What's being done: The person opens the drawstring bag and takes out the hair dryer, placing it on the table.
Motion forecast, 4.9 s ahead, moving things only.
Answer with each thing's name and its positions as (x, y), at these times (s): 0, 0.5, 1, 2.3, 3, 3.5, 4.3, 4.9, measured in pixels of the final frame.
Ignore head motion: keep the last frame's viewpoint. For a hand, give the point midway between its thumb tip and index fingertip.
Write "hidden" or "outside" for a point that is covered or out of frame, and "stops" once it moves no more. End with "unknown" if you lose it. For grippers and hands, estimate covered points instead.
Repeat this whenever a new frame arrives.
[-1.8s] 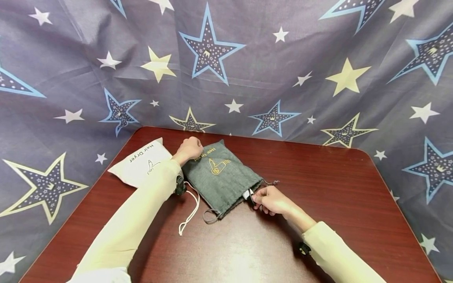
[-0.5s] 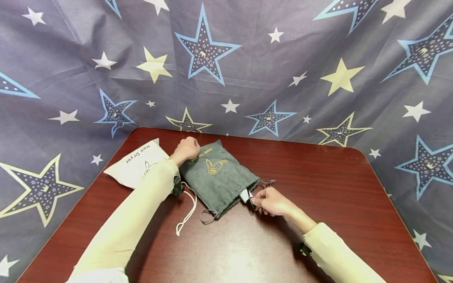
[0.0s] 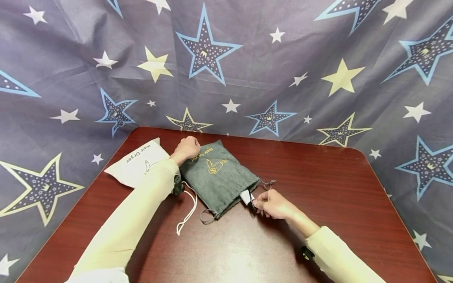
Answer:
right hand: (249, 206) (251, 208) (245, 194) (241, 197) (238, 199) stops

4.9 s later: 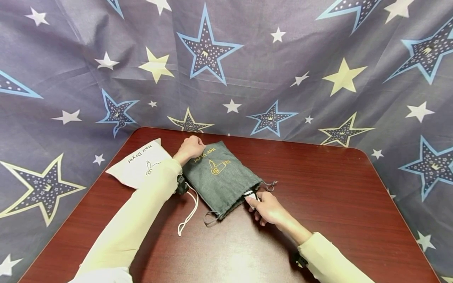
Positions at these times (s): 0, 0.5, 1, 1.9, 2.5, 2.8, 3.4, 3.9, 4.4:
right hand: (242, 201) (245, 202) (248, 204) (252, 208) (254, 210) (255, 210) stops

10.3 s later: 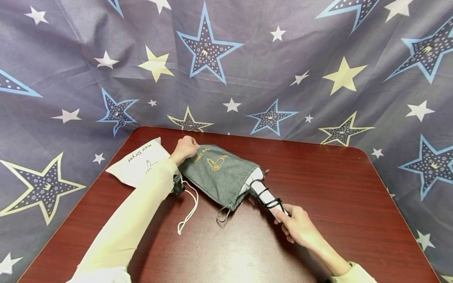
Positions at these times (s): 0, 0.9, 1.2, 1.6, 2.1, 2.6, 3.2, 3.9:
white hair dryer with black cord: (259, 187) (260, 187) (260, 187) (261, 187) (262, 186) (264, 186) (264, 186) (268, 185)

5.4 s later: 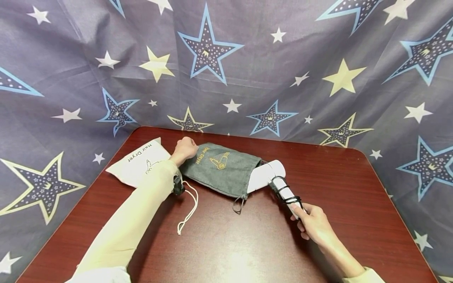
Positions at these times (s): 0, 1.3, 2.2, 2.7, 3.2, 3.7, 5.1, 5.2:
gray drawstring bag: (222, 169) (227, 170) (231, 168) (236, 167) (244, 166) (250, 166) (265, 164) (268, 164)
white hair dryer with black cord: (278, 182) (295, 179) (304, 177) (309, 176) (314, 174) (322, 173) (347, 177) (349, 176)
left hand: (189, 149) (214, 179) (222, 177) (229, 176) (239, 175) (245, 176) (257, 189) (260, 188)
right hand: (284, 207) (302, 206) (310, 202) (314, 201) (318, 199) (325, 199) (348, 200) (349, 199)

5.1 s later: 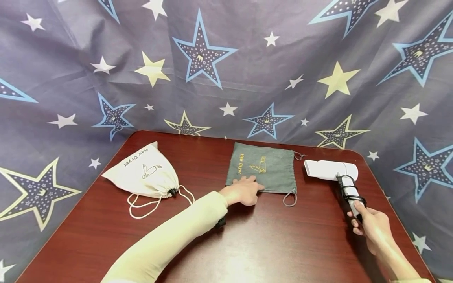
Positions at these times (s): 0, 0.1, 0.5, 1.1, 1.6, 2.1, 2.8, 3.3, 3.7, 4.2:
gray drawstring bag: (262, 167) (264, 167) (272, 165) (276, 164) (276, 164) (275, 164) (272, 169) (274, 173) (277, 174) (279, 175)
white hair dryer with black cord: (343, 178) (345, 178) (349, 175) (348, 174) (348, 174) (347, 173) (342, 172) (337, 169) stops
left hand: (254, 191) (256, 191) (264, 191) (270, 189) (270, 190) (270, 191) (279, 196) (285, 201) (289, 203) (291, 205)
right hand: (344, 203) (345, 201) (348, 197) (347, 194) (346, 196) (345, 200) (338, 198) (332, 195) (335, 193) (339, 193)

